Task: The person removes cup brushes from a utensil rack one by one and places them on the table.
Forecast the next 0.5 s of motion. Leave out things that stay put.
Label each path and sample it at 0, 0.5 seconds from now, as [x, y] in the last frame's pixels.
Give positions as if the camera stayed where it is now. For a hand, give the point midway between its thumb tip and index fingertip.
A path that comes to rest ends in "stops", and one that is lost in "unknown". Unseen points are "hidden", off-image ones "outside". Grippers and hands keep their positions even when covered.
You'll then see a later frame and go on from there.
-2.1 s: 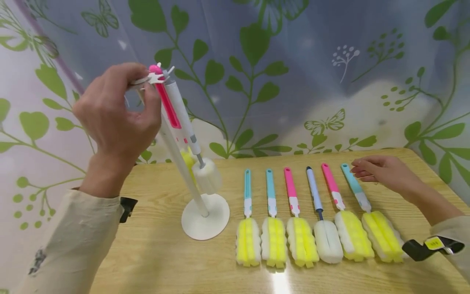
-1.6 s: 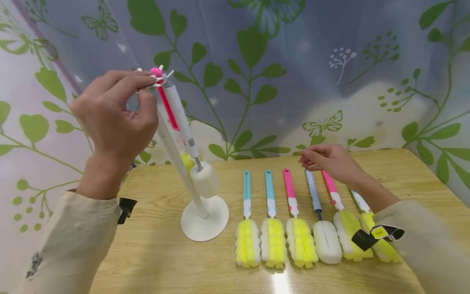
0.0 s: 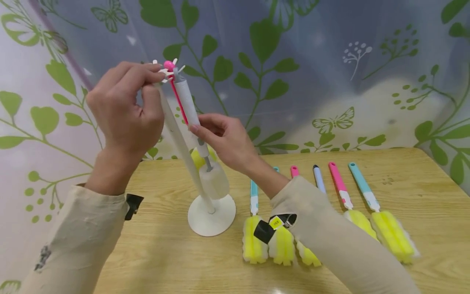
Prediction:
white-handled white sponge cup brush: [198, 137] [235, 123]
right hand: [195, 127] [231, 115]

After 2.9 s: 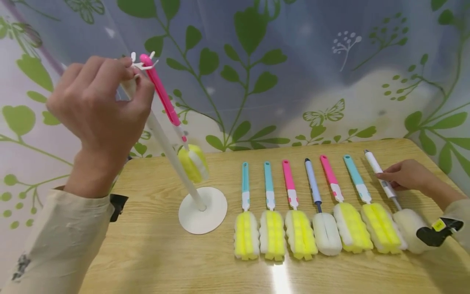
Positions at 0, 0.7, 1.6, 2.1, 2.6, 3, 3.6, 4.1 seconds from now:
pink-handled yellow sponge cup brush: [178, 127] [178, 127] [178, 127] [178, 127] [178, 127] [177, 135] [177, 133] [190, 124]

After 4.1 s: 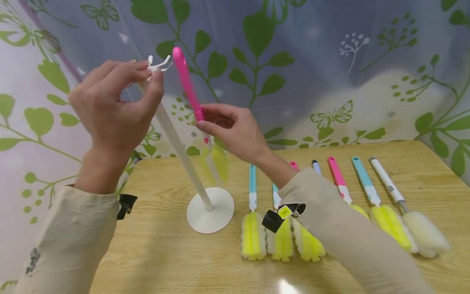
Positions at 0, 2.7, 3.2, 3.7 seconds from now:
pink-handled yellow sponge cup brush: [202, 123] hidden hidden [423, 194]

